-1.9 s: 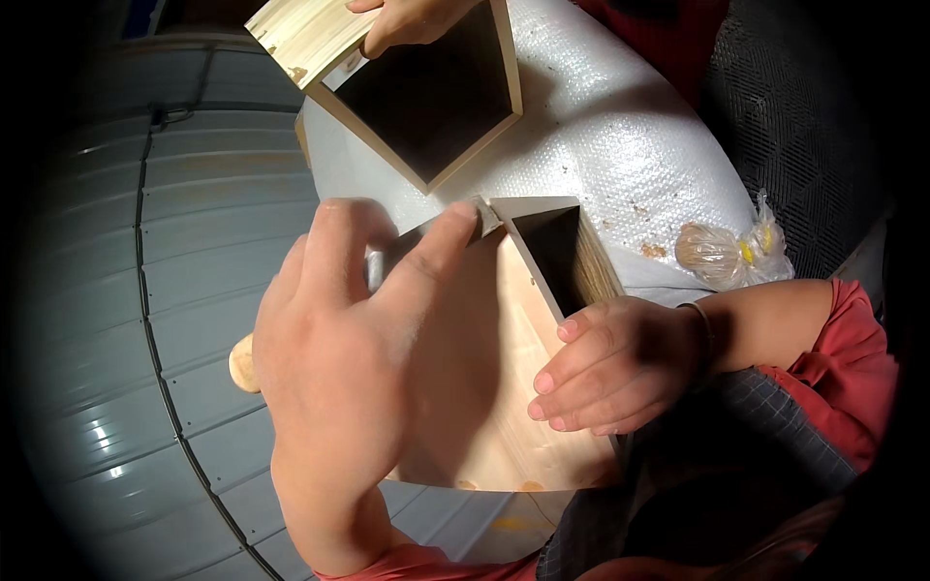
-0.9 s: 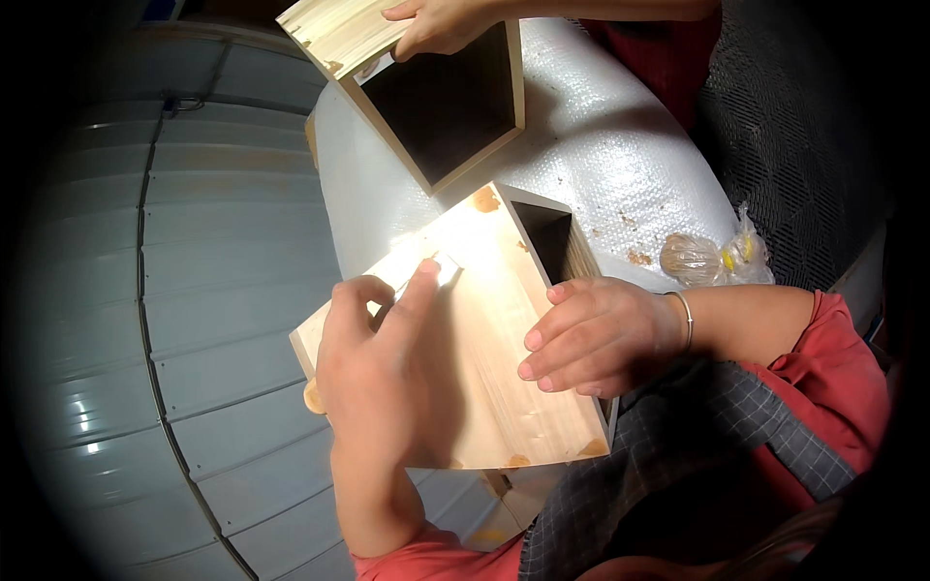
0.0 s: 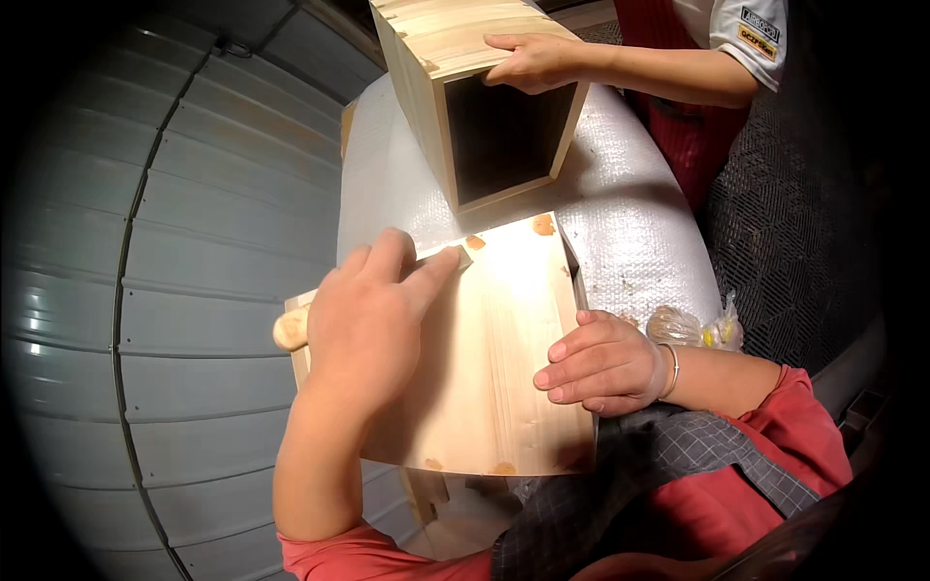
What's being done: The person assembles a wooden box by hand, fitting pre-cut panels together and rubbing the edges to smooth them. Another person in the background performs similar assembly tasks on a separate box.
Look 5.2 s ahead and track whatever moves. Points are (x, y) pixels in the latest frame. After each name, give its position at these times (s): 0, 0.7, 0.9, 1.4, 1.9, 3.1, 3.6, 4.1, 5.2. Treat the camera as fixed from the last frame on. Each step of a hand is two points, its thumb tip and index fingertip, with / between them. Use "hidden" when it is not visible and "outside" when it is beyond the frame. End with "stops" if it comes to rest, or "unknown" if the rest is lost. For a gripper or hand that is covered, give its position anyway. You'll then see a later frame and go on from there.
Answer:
light wooden box: (458, 349) (452, 359) (444, 359) (451, 355) (466, 350) (466, 350) (466, 350) (466, 350) (434, 351)
putty knife with wooden handle: (378, 288) (363, 303) (375, 325) (416, 300) (392, 275) (485, 332) (570, 319) (564, 309) (336, 310)
plastic bag of brown wood filler: (692, 331) (692, 331) (692, 331) (692, 331) (692, 331) (676, 319) (669, 301) (646, 289) (612, 419)
left hand: (400, 287)/(451, 253) (385, 300)/(424, 266) (386, 334)/(412, 285) (436, 301)/(469, 258) (417, 274)/(464, 244) (481, 354)/(516, 293) (565, 329)/(586, 282) (555, 320)/(578, 269) (348, 308)/(384, 278)
right hand: (581, 398)/(556, 395) (585, 403)/(558, 399) (586, 403)/(559, 399) (586, 404)/(560, 400) (602, 383)/(584, 353) (704, 276)/(660, 247) (622, 309)/(635, 274) (606, 294)/(622, 253) (591, 413)/(599, 406)

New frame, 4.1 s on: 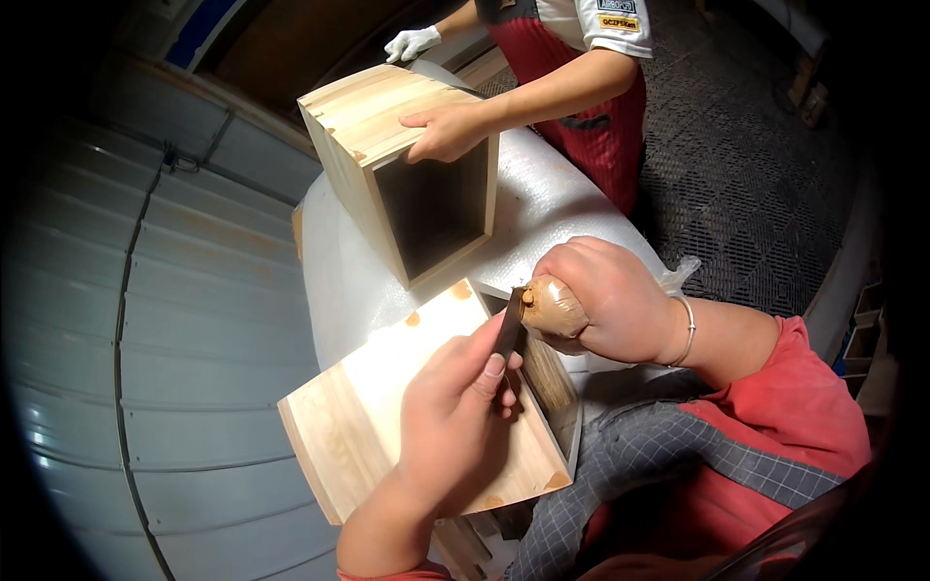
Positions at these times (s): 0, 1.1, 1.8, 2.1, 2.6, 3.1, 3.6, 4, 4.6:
light wooden box: (424, 404) (409, 416) (424, 412) (405, 423) (384, 432) (404, 430) (400, 428) (394, 434) (391, 433)
putty knife with wooden handle: (501, 349) (317, 400) (300, 368) (268, 390) (282, 417) (276, 403) (269, 399) (257, 438) (267, 428)
plastic bag of brown wood filler: (564, 308) (574, 430) (588, 423) (580, 431) (569, 448) (585, 437) (586, 434) (591, 435) (597, 430)
left hand: (496, 360)/(505, 310) (327, 396)/(351, 363) (322, 358)/(353, 336) (289, 378)/(314, 360) (293, 409)/(307, 375) (292, 390)/(310, 366) (285, 390)/(311, 365) (266, 423)/(275, 396) (277, 413)/(285, 395)
right hand: (542, 323)/(542, 283) (565, 430)/(570, 421) (574, 433)/(588, 413) (569, 443)/(581, 420) (561, 464)/(575, 436) (577, 451)/(591, 424) (575, 448)/(591, 420) (578, 447)/(594, 424) (582, 443)/(597, 422)

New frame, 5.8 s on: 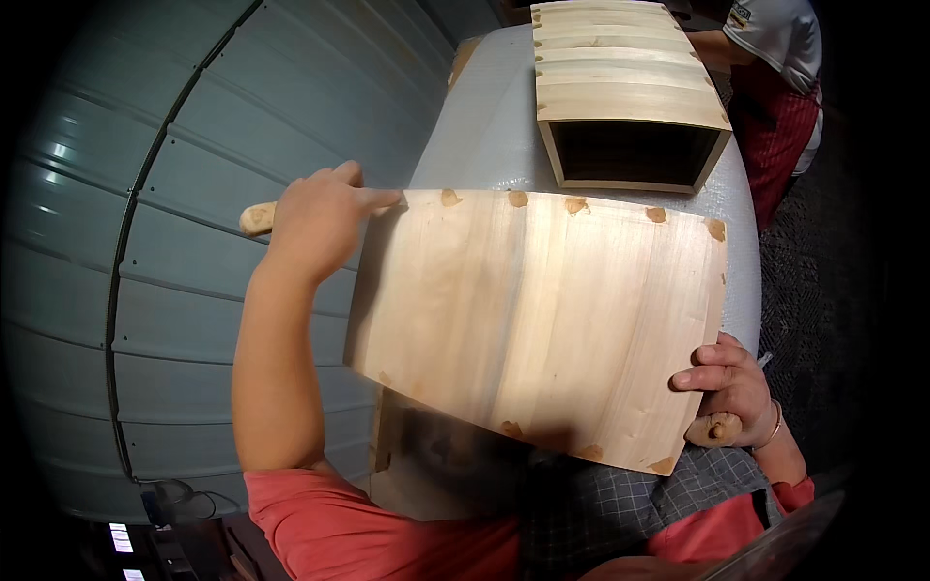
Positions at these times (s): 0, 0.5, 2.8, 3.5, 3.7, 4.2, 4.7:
light wooden box: (538, 317) (542, 315) (523, 331) (527, 312) stops
putty knife with wooden handle: (325, 209) (346, 239) (359, 265) (363, 275) stops
plastic bag of brown wood filler: (716, 428) (723, 428) (728, 367) stops
left hand: (356, 205)/(384, 194) (362, 221)/(384, 200) (360, 247)/(365, 217) (366, 266)/(369, 235) (363, 268)/(366, 237) stops
right hand: (682, 432)/(707, 422) (685, 430)/(712, 421) (572, 444)/(584, 435) (580, 381)/(586, 344) (579, 385)/(584, 349) stops

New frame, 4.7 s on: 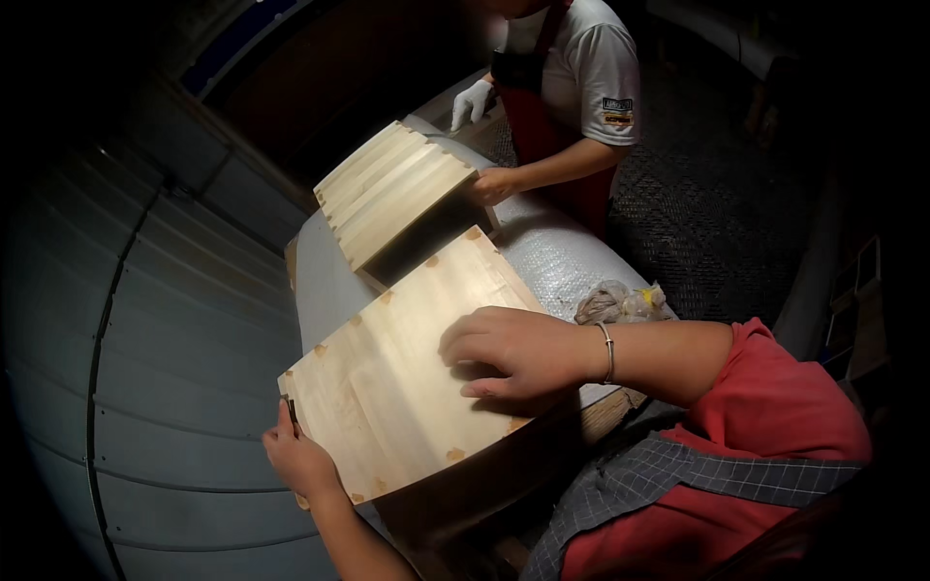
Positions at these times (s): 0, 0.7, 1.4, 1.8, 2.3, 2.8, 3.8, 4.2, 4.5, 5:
light wooden box: (417, 378) (417, 378) (417, 378) (417, 378) (417, 378) (419, 383) (437, 390) (452, 395) (448, 391) (462, 388)
putty knife with wooden handle: (295, 433) (297, 429) (296, 435) (296, 435) (296, 436) (290, 443) (293, 434) (299, 455) (308, 491) (359, 514)
left hand: (291, 427)/(282, 404) (291, 425)/(284, 402) (290, 430)/(281, 407) (290, 431)/(280, 408) (291, 427)/(282, 405) (286, 435)/(276, 413) (293, 434)/(277, 414) (305, 451)/(289, 436) (318, 485)/(293, 472) (428, 518)/(410, 511)
right hand: (470, 393)/(456, 364) (465, 387)/(450, 359) (470, 397)/(451, 365) (464, 393)/(457, 367) (472, 392)/(456, 365) (741, 232)/(600, 314) (534, 247)/(527, 268) (517, 314)/(498, 314) (539, 378)/(514, 353) (588, 408)/(576, 396)

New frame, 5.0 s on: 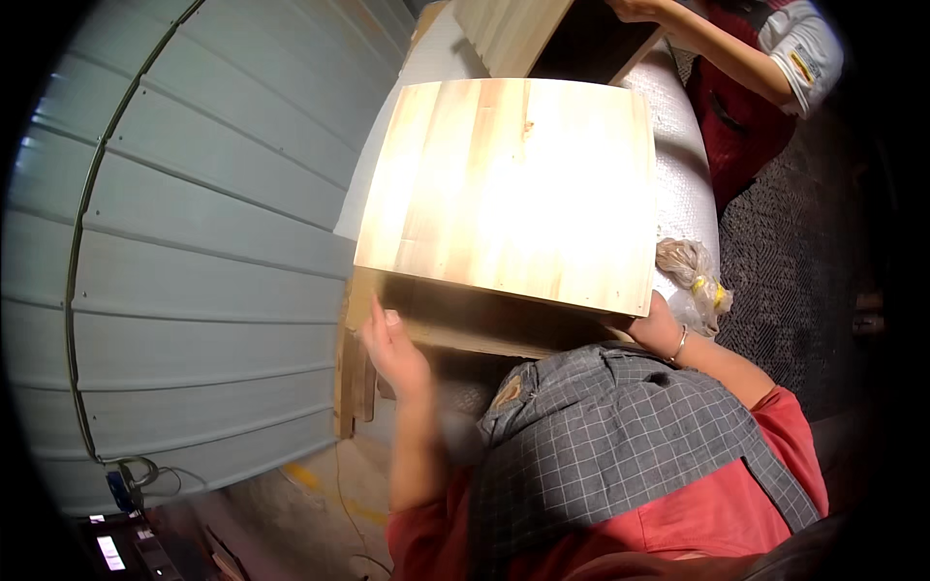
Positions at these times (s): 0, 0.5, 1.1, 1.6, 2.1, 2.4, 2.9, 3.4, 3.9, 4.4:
putty knife with wooden handle: (325, 268) (360, 314) (350, 319) (351, 324) (370, 326) (379, 328) (386, 327) (419, 340) (415, 342) (440, 353)
left hand: (388, 314)/(376, 295) (370, 293)/(361, 269) (359, 296)/(357, 273) (367, 296)/(369, 273) (384, 311)/(385, 284) (395, 310)/(395, 281) (403, 308)/(404, 280) (434, 324)/(437, 295) (431, 322)/(435, 292) (457, 332)/(461, 302)
right hand: (609, 320)/(607, 299) (651, 215)/(648, 209) (480, 150)/(476, 154) (476, 161)/(474, 164) (473, 161)/(470, 163) (469, 161)/(468, 164) (471, 161)/(470, 164) (468, 159)/(466, 163) (464, 164)/(462, 168) (463, 164)/(460, 168)

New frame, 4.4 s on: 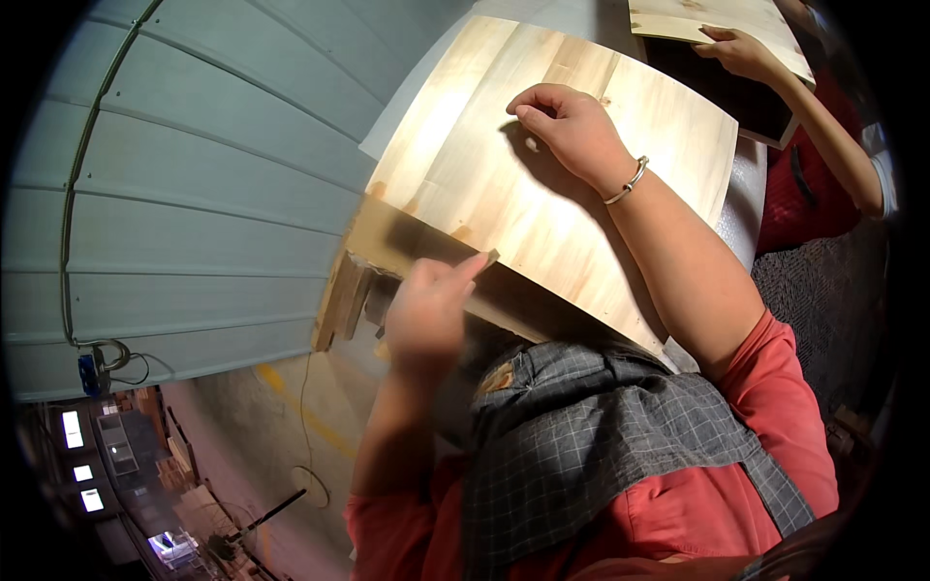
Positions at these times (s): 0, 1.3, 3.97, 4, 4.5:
putty knife with wooden handle: (436, 302) (525, 345) (562, 342) (562, 342) (550, 214)
left hand: (460, 284)/(474, 255) (545, 341)/(568, 318) (578, 342)/(614, 321) (576, 343)/(612, 322) (556, 224)/(594, 192)
right hand: (520, 110)/(515, 112) (510, 108)/(506, 111) (570, 185)/(559, 140) (569, 184)/(558, 139) (601, 249)/(597, 188)

